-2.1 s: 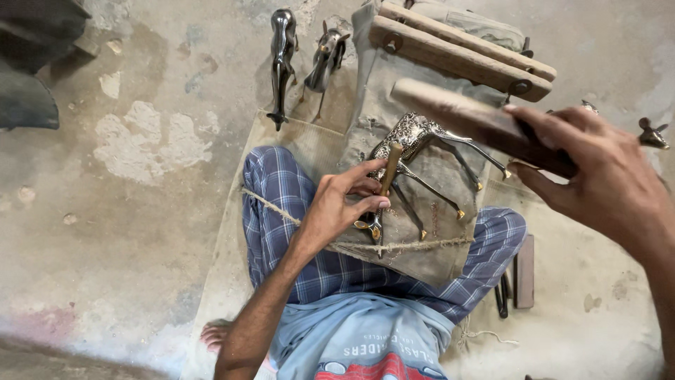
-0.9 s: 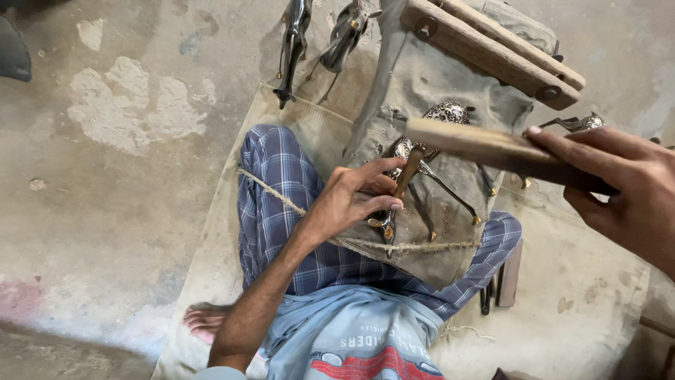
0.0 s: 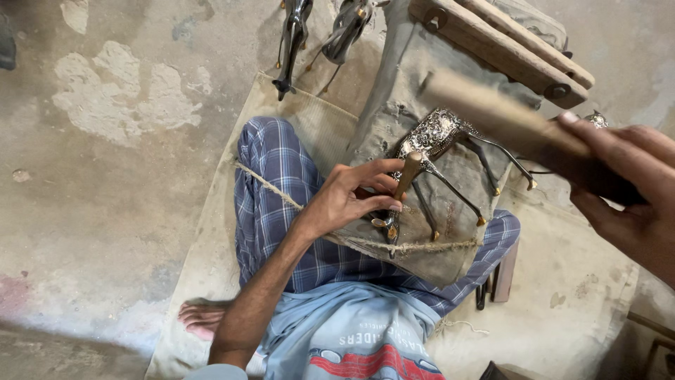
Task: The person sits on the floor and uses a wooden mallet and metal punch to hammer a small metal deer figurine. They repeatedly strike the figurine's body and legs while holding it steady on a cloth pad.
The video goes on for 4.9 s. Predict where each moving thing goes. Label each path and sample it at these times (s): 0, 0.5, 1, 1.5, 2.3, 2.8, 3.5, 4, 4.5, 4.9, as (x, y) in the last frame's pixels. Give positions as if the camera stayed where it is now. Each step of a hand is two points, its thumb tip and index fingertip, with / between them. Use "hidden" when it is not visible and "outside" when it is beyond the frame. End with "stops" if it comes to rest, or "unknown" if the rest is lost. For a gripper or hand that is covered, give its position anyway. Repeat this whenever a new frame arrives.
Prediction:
wooden mallet stick: (527, 137) (534, 149) (552, 153) (513, 152) (522, 136) (514, 135) (534, 95) (537, 93) (532, 98) (521, 113)
metal punch: (407, 177) (404, 181) (392, 136) (413, 143) (417, 147) (409, 146) stops
left hand: (397, 205)/(407, 162) (392, 205)/(406, 167) (387, 169)/(392, 122) (398, 173)/(414, 130) (398, 171)/(416, 132) (398, 167)/(414, 131) (398, 168)/(411, 129) stops
right hand: (578, 191)/(566, 117) (579, 202)/(576, 128) (586, 206)/(602, 148) (567, 210)/(557, 148) (600, 182)/(581, 118) (599, 177)/(569, 118) (591, 160)/(592, 92) (595, 159)/(597, 83) (588, 162)/(590, 95) (593, 157)/(579, 101)

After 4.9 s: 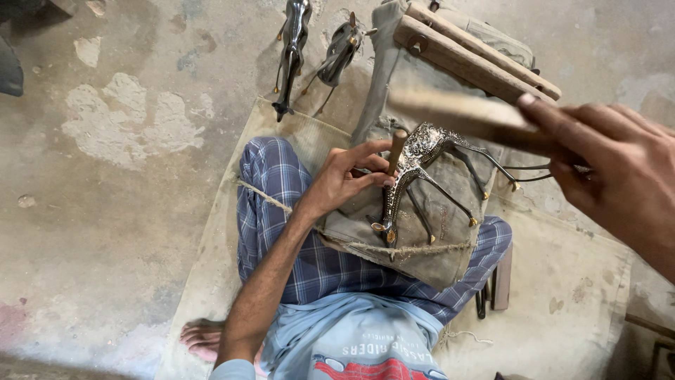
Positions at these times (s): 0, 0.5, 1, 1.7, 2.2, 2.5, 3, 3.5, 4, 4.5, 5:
wooden mallet stick: (490, 122) (493, 121) (487, 133) (493, 114) (499, 118) (496, 114) (490, 126) (484, 139) (483, 145) (498, 113) (480, 131)
metal punch: (395, 154) (397, 158) (392, 156) (394, 157) (393, 155) (393, 159) (392, 163) (389, 164) (389, 166) (391, 162) (389, 169)
left hand: (389, 180)/(396, 141) (389, 184)/(398, 145) (387, 183)/(392, 140) (390, 184)/(395, 143) (387, 182)/(393, 143) (389, 185)/(395, 145) (386, 190)/(391, 149) (386, 188)/(390, 146) (386, 189)/(390, 147) (386, 190)/(389, 149) (385, 192)/(390, 154)
right hand: (554, 157)/(536, 110) (554, 162)/(540, 109) (552, 165)/(530, 115) (555, 155)/(537, 97) (561, 164)/(547, 96) (550, 155)/(542, 97) (553, 162)/(536, 112) (553, 161)/(522, 118) (548, 166)/(518, 122) (558, 164)/(549, 104) (545, 165)/(525, 112)

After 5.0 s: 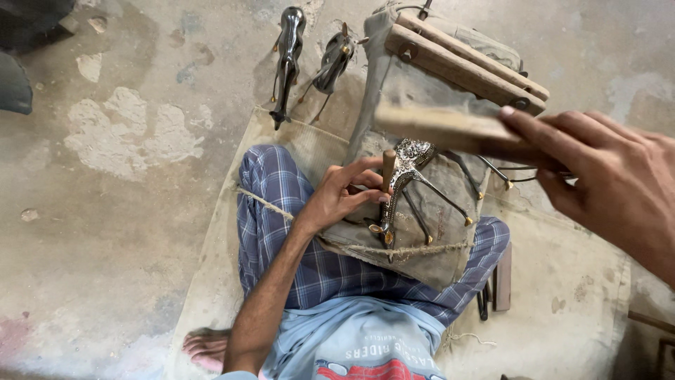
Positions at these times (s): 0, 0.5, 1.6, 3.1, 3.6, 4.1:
wooden mallet stick: (475, 133) (478, 130) (480, 124) (472, 149) (476, 127) (487, 152)
metal punch: (387, 173) (387, 171) (384, 175) (386, 176) (388, 179) (361, 155)
left hand: (384, 197)/(388, 159) (384, 198)/(385, 154) (383, 202)/(385, 162) (383, 204)/(384, 163) (385, 204)/(389, 163) (379, 183)/(365, 145)
right hand: (540, 165)/(517, 113) (545, 171)/(517, 117) (542, 173)/(525, 112) (547, 175)/(513, 131) (536, 172)/(515, 124) (523, 193)/(528, 158)

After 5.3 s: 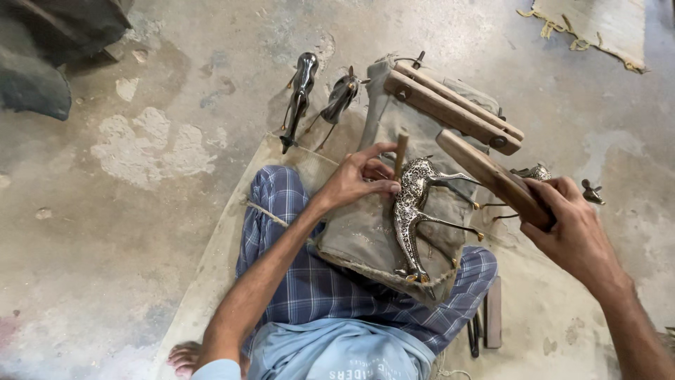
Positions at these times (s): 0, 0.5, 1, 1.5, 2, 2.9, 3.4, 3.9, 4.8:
wooden mallet stick: (494, 177) (497, 168) (490, 149) (494, 137) (502, 136) (499, 146) (514, 136) (506, 133) (493, 136)
metal punch: (400, 157) (407, 170) (406, 167) (409, 172) (409, 169) (408, 169) (407, 171) (404, 173) (402, 171)
left hand: (396, 187)/(399, 145) (398, 197)/(410, 158) (398, 194)/(409, 156) (399, 197)/(411, 161) (400, 195)/(412, 160) (399, 195)/(410, 162) (398, 196)/(410, 163) (395, 195)/(407, 162) (396, 193)/(404, 161)
right hand: (524, 226)/(528, 180) (512, 212)/(527, 168) (512, 191)/(515, 144) (526, 189)/(528, 135) (528, 197)/(535, 139) (536, 195)/(534, 146) (534, 194)/(542, 135) (535, 188)/(539, 130) (538, 184)/(527, 128)

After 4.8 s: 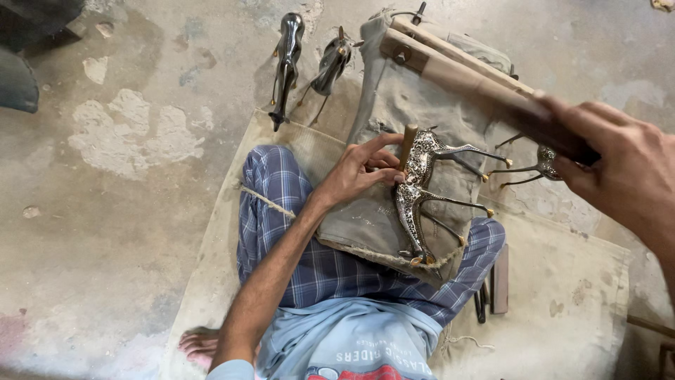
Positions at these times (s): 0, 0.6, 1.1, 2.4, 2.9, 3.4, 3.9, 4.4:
wooden mallet stick: (508, 108) (506, 94) (493, 114) (484, 118) (478, 93) (470, 129) (478, 106) (475, 110)
metal punch: (406, 150) (404, 147) (404, 147) (397, 149) (393, 158) (393, 162) (392, 165) (395, 168)
left hand: (401, 175)/(408, 138) (401, 174)/(406, 137) (402, 176)/(407, 139) (399, 177)/(398, 140) (396, 181)/(395, 152) stops
right hand: (557, 160)/(549, 97) (560, 147)/(548, 82) (557, 161)/(542, 103) (552, 145)/(517, 94) (537, 145)/(525, 83) (538, 145)/(497, 103) (549, 150)/(519, 83) (536, 155)/(521, 92)

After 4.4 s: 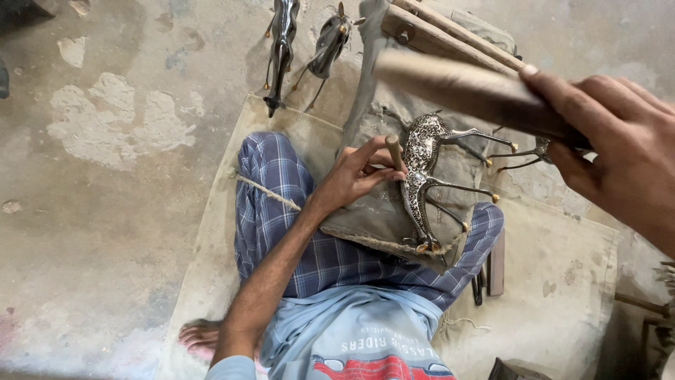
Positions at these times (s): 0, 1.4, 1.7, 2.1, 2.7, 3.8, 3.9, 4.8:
wooden mallet stick: (483, 95) (477, 112) (480, 118) (478, 141) (482, 142) (485, 144) (492, 129) (487, 151)
metal punch: (395, 155) (397, 163) (397, 162) (399, 166) (398, 166) (400, 168) stops
left hand: (398, 175)/(399, 137) (398, 179)/(401, 152) (397, 180)/(400, 151) (398, 182)/(403, 152) (398, 184)/(403, 156) stops
right hand: (545, 143)/(533, 77) (541, 143)/(522, 87) (542, 147)/(520, 93) (562, 150)/(517, 122) (554, 157)/(514, 120) (556, 163)/(524, 124) (559, 167)/(539, 106) (566, 164)/(526, 133)

